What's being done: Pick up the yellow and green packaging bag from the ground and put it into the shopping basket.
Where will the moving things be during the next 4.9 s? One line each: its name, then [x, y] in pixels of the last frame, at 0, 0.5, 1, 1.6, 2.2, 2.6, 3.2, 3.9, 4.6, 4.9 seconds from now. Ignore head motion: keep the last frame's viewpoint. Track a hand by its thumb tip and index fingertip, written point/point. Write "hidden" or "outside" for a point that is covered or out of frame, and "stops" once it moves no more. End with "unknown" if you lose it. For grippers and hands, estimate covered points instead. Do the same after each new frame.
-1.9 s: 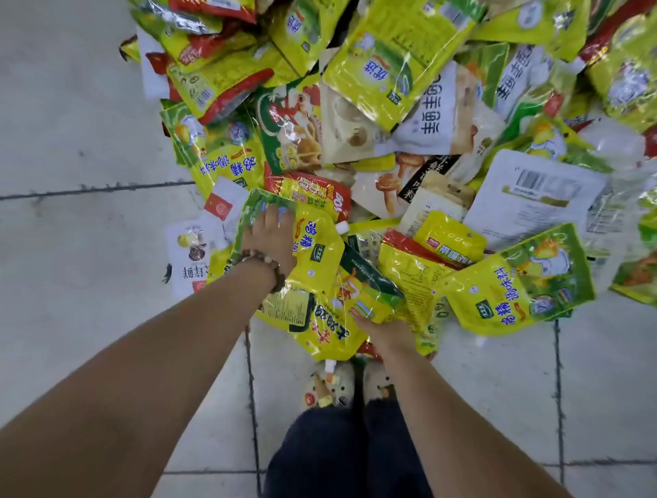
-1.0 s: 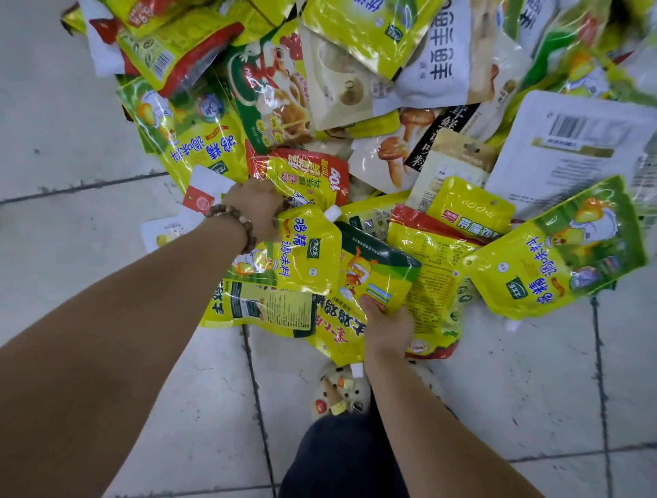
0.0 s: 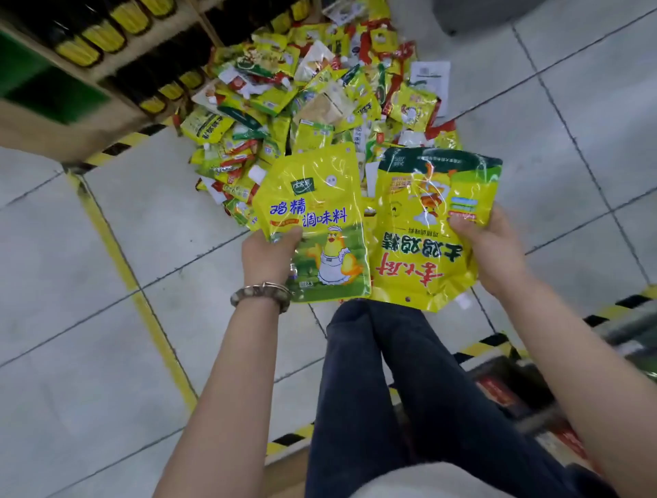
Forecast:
yellow-green spouted pouch with cartoon hen: [316, 224] [603, 226] outside outside outside outside outside outside outside outside
yellow spouted pouch with dark green base: [431, 228] outside outside outside outside outside outside outside stops
left hand: [301, 227]/[292, 232] [532, 201]/[521, 228] outside outside outside outside outside outside outside [453, 10]/[436, 19]
right hand: [448, 219]/[451, 205] outside outside outside outside outside outside outside outside outside

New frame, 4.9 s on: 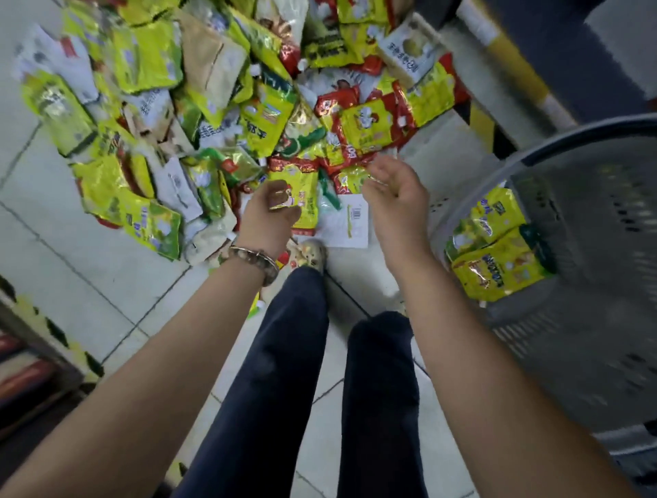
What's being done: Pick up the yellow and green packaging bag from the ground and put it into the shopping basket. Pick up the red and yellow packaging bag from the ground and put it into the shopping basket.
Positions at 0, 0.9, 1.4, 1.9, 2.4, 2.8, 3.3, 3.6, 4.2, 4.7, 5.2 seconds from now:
red and yellow rooster seasoning bag: [296, 193] [298, 196] [292, 206] [274, 188] [266, 184] [266, 188] [239, 160] [223, 127] [543, 216] [506, 234] [488, 233]
red and yellow rooster seasoning bag: [368, 125] [370, 128] [363, 144] [311, 193] [302, 176] [302, 183] [281, 168] [289, 144] [569, 274] [508, 265] [506, 268]
red and yellow rooster seasoning bag: [334, 125] [334, 125] [334, 125] [334, 125] [334, 125] [347, 132] [351, 140] [405, 146] [630, 361] [542, 312] [530, 304]
left hand: [294, 205]/[286, 182] [295, 185]/[268, 183] [288, 194]/[280, 198] [276, 177]/[279, 187] [282, 169]/[273, 171] [284, 179]/[278, 177] [264, 148]/[246, 153] [267, 111]/[239, 113] [572, 246]/[546, 217] [516, 249]/[504, 217] [510, 232]/[494, 207]
right hand: [366, 185]/[373, 159] [363, 140]/[373, 106] [353, 145]/[368, 139] [315, 188]/[318, 192] [336, 152]/[342, 151] [341, 140]/[361, 127] [358, 136]/[367, 135] [419, 138]/[437, 128] [654, 355]/[649, 362] [567, 316]/[559, 314] [541, 311]/[557, 309]

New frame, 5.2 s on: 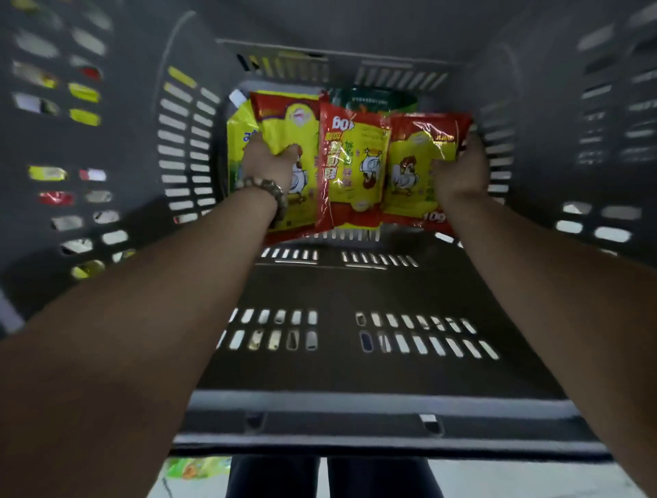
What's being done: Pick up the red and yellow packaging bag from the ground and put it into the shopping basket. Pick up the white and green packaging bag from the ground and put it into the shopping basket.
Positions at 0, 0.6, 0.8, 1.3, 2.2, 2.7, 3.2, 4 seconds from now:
red and yellow rooster seasoning bag: [287, 164] [271, 158] [272, 154] [240, 102] stops
red and yellow rooster seasoning bag: [354, 169] [352, 165] [352, 157] [330, 162] stops
white bag with green edges: [135, 334] [135, 334] [135, 334] [135, 334] [135, 334] [145, 336] [133, 367] [165, 395]
left hand: [295, 138]/[259, 134] [290, 199]/[291, 152] [279, 196]/[293, 147] [106, 198]/[24, 67] [18, 479]/outside [158, 406]/[152, 395] [126, 393]/[160, 377] [174, 397]/[169, 396]
right hand: [444, 161]/[461, 133] [368, 204]/[338, 156] [368, 194]/[344, 146] [331, 149]/[329, 51] [58, 393]/[52, 360] [148, 332]/[164, 293] [150, 366]/[155, 354] [181, 321]/[149, 301]

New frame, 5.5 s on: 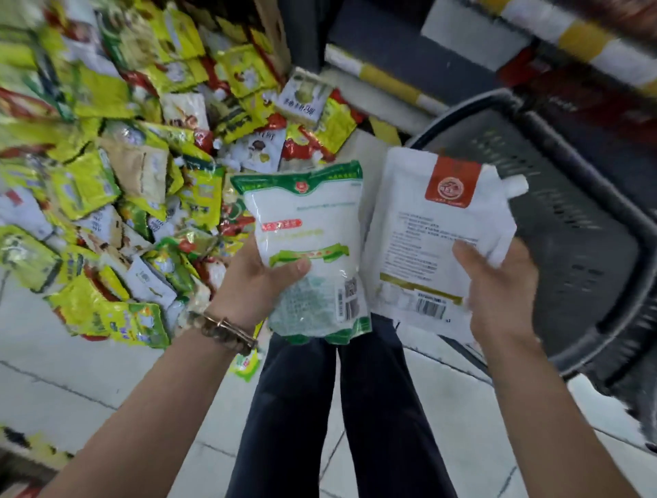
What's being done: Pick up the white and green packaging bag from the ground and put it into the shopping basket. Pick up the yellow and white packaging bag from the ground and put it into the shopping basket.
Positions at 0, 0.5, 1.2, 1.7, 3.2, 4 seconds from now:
white bag with green edges: [308, 252] [430, 235] [399, 222] [429, 220] hidden hidden
white spouted pouch with red label and printed back: [439, 241] [495, 272] [437, 249] [458, 240] hidden hidden
yellow bag with dark lettering: [236, 121] [236, 121] [236, 121] [236, 121] [226, 126] [256, 163]
left hand: [305, 266]/[304, 238] [431, 227]/[419, 217] [396, 222]/[386, 219] [437, 214]/[432, 195] [227, 194]/[223, 183] [248, 171]/[232, 139]
right hand: [458, 242]/[468, 222] [516, 264]/[525, 268] [444, 259]/[457, 258] [471, 235]/[493, 223] [235, 125]/[233, 141] [257, 142]/[236, 129]

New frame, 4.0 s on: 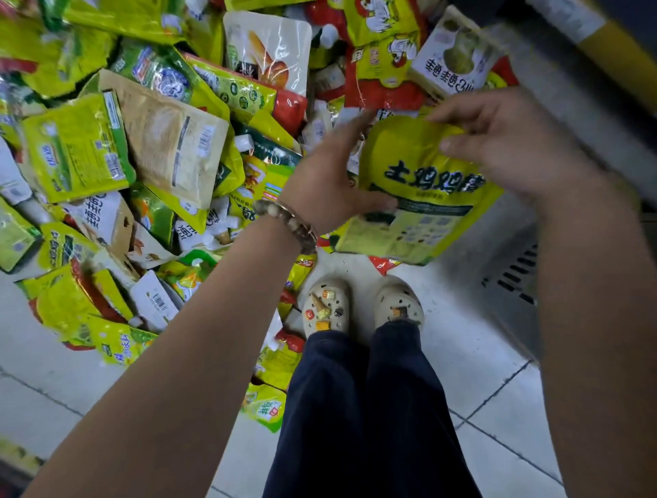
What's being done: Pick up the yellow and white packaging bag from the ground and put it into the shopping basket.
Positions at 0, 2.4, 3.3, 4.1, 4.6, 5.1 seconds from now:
yellow bag with dark lettering: [419, 190] [330, 149] outside [621, 331] [598, 313] [599, 306]
white mushroom pouch with red label: hidden [357, 169] outside [638, 368] [622, 355] [652, 369]
beige and white seasoning pouch: [457, 56] [460, 94] outside outside outside outside
left hand: [395, 200]/[370, 123] [352, 139]/[339, 161] outside outside/[616, 308] [583, 336]/[612, 286] [635, 346]/[648, 292]
right hand: [433, 146]/[413, 115] [476, 103]/[480, 102] outside outside [587, 361]/[610, 328] outside

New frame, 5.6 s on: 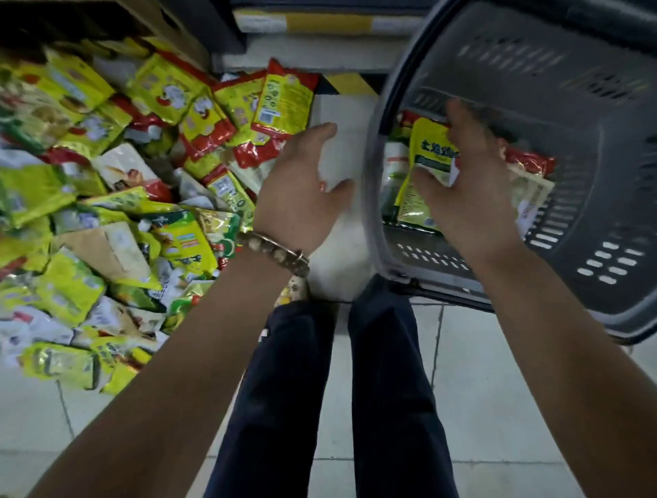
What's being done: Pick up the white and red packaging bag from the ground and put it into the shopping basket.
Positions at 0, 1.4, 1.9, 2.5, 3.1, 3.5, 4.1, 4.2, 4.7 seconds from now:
white mushroom pouch with brown top: hidden [273, 175] [237, 214] [238, 225] [233, 225] [227, 226] [205, 223] [199, 221] [77, 227]
red and yellow rooster seasoning bag: hidden [220, 206] [220, 206] [278, 185] [223, 220] [221, 231] [217, 233] [211, 233] [88, 253]
red and yellow seasoning bag with barcode: [274, 214] [274, 214] [274, 214] [274, 214] [274, 214] [274, 214] [305, 196] [306, 194] [289, 187]
left hand: [350, 178]/[333, 126] [253, 227]/[248, 224] [240, 220]/[239, 219] [242, 229]/[237, 229] [232, 214]/[236, 227] [259, 232]/[250, 236] [236, 229]/[230, 233] [234, 227]/[225, 234] [153, 235]/[129, 249]
right hand: [416, 163]/[450, 97] [296, 191]/[295, 188] [287, 210]/[283, 209] [302, 177]/[328, 158] [287, 221]/[291, 220] [274, 226]/[276, 230] [299, 203]/[311, 199] [304, 205]/[312, 202] [291, 198]/[302, 192]

